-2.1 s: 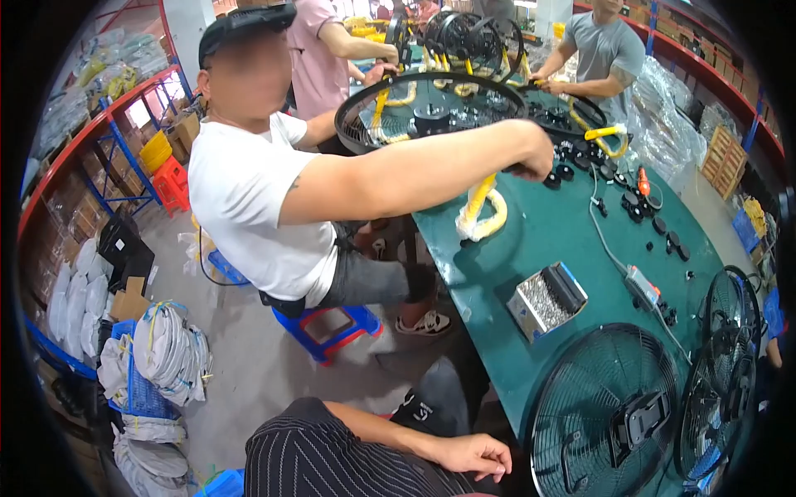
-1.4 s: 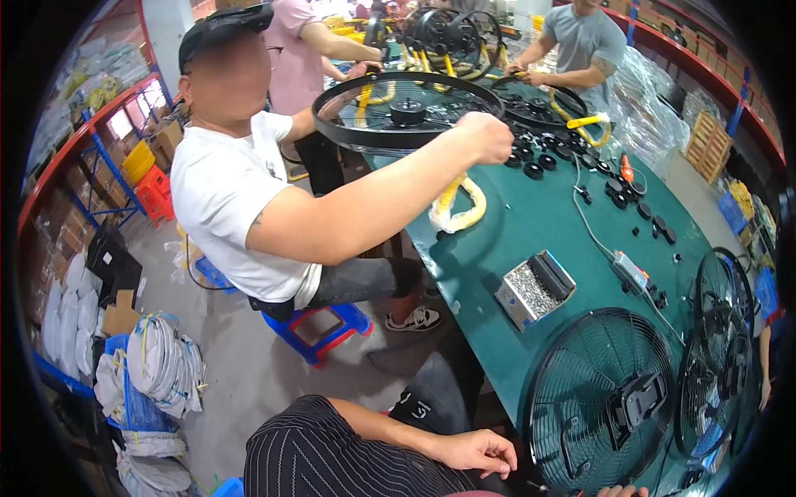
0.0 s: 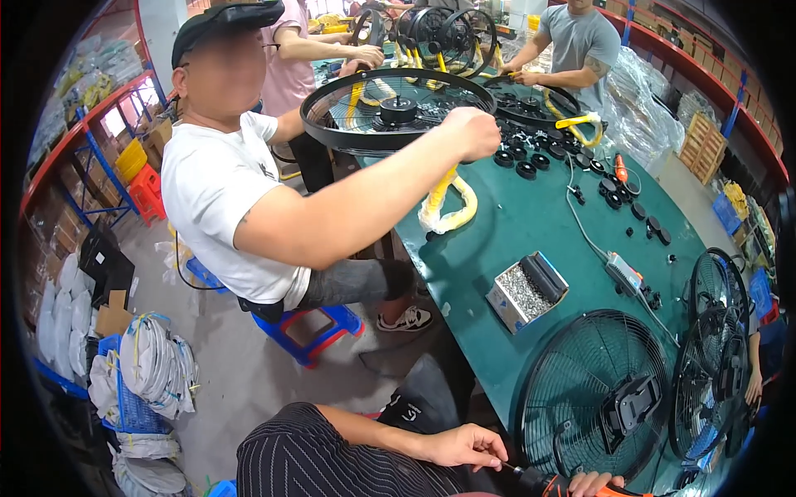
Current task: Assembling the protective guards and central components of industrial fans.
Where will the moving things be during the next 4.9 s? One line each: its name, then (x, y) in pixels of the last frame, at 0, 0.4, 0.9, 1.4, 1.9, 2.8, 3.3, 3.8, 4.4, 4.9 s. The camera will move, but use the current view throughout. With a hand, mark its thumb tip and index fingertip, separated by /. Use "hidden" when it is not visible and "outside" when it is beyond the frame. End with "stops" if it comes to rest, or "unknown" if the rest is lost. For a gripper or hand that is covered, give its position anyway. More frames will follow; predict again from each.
black fan guard with motor and rim: (593, 401) (593, 401) (593, 401) (593, 401) (593, 401) (593, 401) (573, 413) (570, 410) (569, 406) (591, 393)
orange and black electric screwdriver: (575, 487) (578, 484) (580, 486) (565, 487) (557, 490) outside (573, 487) (575, 472) (575, 463) (569, 467)
small silver screw: (507, 466) (510, 466) (510, 467) (511, 464) (506, 472) (535, 453) (535, 445) (534, 441) (533, 437) hidden
left hand: (495, 464)/(503, 462) (499, 466)/(505, 463) (499, 465)/(506, 464) (502, 465)/(502, 462) (498, 474)/(497, 470) (501, 465)/(497, 450) (507, 464)/(500, 449) (503, 464)/(497, 447) (503, 461)/(496, 443) (514, 464)/(507, 444)
right hand: outside/(620, 479) outside/(620, 475) outside/(622, 477) outside/(616, 487) outside/(620, 485) outside outside/(598, 487) (551, 495)/(596, 467) (552, 484)/(585, 458) (564, 491)/(581, 467)

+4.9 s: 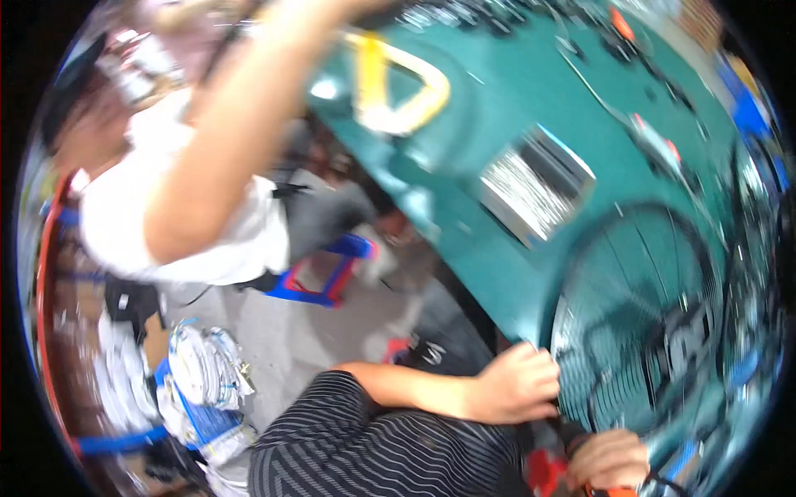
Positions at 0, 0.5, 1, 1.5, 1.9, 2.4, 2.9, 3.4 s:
black fan guard with motor and rim: (637, 326) (638, 332) (640, 345) (643, 367) stops
orange and black electric screwdriver: (597, 472) (677, 439) (703, 422) hidden hidden hidden outside outside
left hand: (549, 416)/(539, 396) (612, 301)/(601, 238) (595, 358)/(580, 291) (542, 212)/(545, 199) (540, 197)/(537, 193) (551, 195)/(545, 188) (529, 409)/(542, 405) (519, 434)/(530, 436)
right hand: outside/(607, 481) (650, 474)/(659, 463) (680, 431)/(674, 428) (661, 470)/(677, 471) (669, 467)/(684, 470) outside/(675, 495) unknown

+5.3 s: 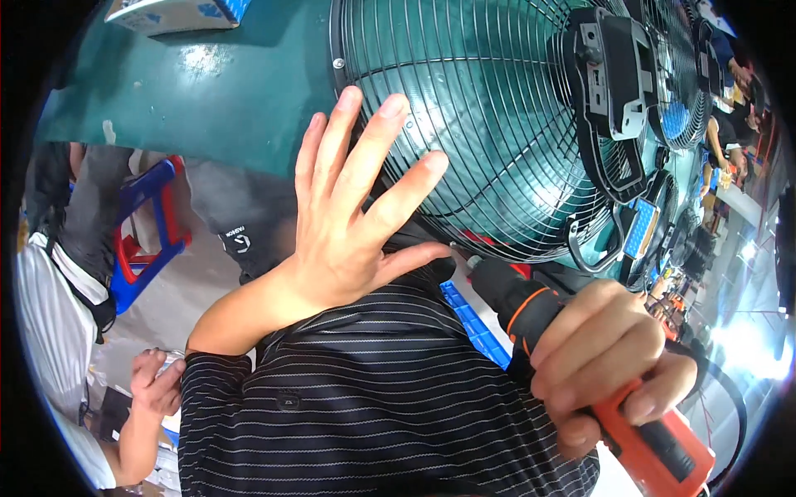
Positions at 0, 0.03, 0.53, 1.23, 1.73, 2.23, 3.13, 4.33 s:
black fan guard with motor and rim: (498, 112) (496, 110) (490, 106) (561, 141) (657, 272) (753, 292) hidden hidden
orange and black electric screwdriver: (591, 373) (592, 370) (589, 367) (639, 335) (592, 270) (579, 236) (575, 235) (604, 198)
left hand: (427, 246)/(443, 153) (427, 247)/(444, 153) (433, 248)/(446, 156) (410, 232)/(430, 144) (575, 258)/(624, 240) (774, 217)/(761, 169) unknown
right hand: (542, 449)/(633, 418) (543, 448)/(632, 416) (541, 438)/(589, 439) (663, 409)/(696, 380) (616, 267)/(615, 250) (592, 229)/(591, 215) (590, 223)/(582, 216) (598, 194)/(613, 212)

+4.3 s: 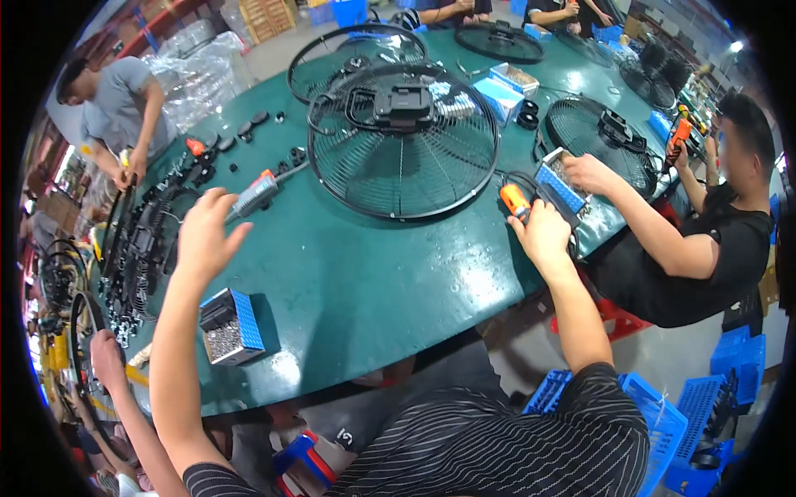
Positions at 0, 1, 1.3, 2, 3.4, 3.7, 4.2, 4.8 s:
black fan guard with motor and rim: (403, 139) (366, 143) (240, 141) (179, 227) hidden hidden hidden (183, 223)
orange and black electric screwdriver: (522, 214) (532, 232) stops
black fan rim ring: hidden hidden hidden hidden hidden (548, 482) (548, 478) (585, 474)
left hand: (243, 228)/(233, 198) (361, 138)/(366, 86) (217, 144)/(210, 101) (165, 233)/(153, 194) (294, 321)/(288, 315) (358, 334)/(357, 328) (356, 335)/(355, 330) (378, 350)/(371, 341)
right hand: (512, 221)/(536, 210) (464, 288)/(470, 271) (461, 298)/(471, 281) (471, 302)/(478, 284) (658, 430)/(654, 440) (539, 452)/(530, 461) (518, 449)/(500, 454) (560, 466)/(571, 465)

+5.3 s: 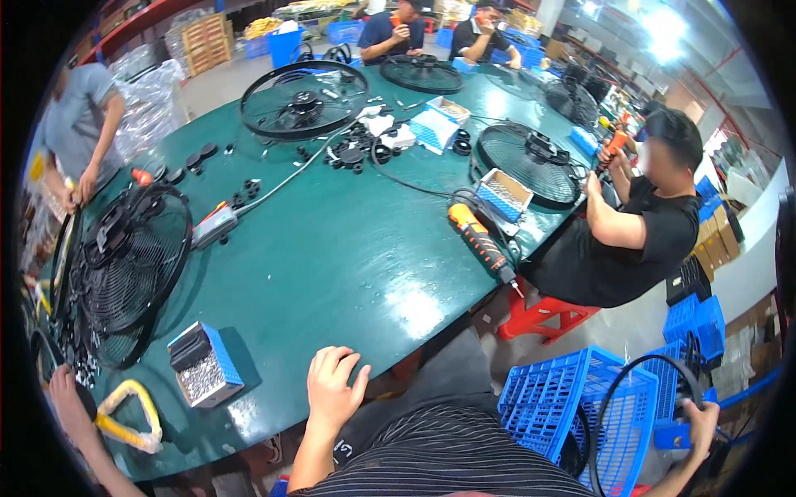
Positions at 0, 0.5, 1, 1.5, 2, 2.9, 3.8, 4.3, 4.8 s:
black fan rim ring: (647, 429) (691, 287) (311, 312) (320, 312) (320, 312) (320, 312) (344, 302) (411, 208) (351, 267)
left hand: (366, 370)/(356, 359) (367, 368)/(358, 360) (324, 431)/(312, 429) (277, 396)/(244, 382) (254, 393)/(238, 377) (320, 374)/(267, 364) (345, 414)/(252, 415) (336, 393)/(285, 371) (360, 375)/(285, 351)

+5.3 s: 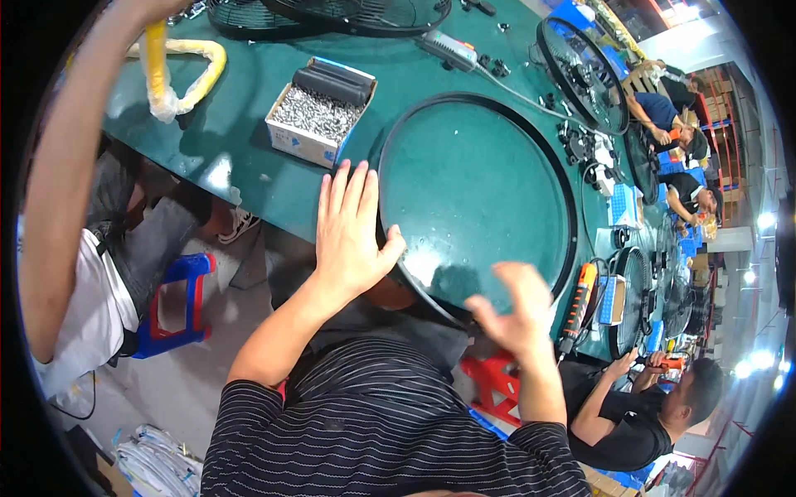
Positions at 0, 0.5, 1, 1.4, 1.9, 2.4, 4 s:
left hand: (390, 225)/(369, 170) (367, 195)/(364, 152) (337, 184)/(338, 147) (339, 188)/(341, 150) (347, 194)/(347, 130) (355, 180)/(346, 124) (611, 226)/(624, 91)
right hand: (470, 299)/(495, 270) (560, 242)/(568, 220) (541, 238)/(562, 221) (581, 245)/(619, 256) (592, 264)/(622, 294) (589, 256)/(603, 252) unknown

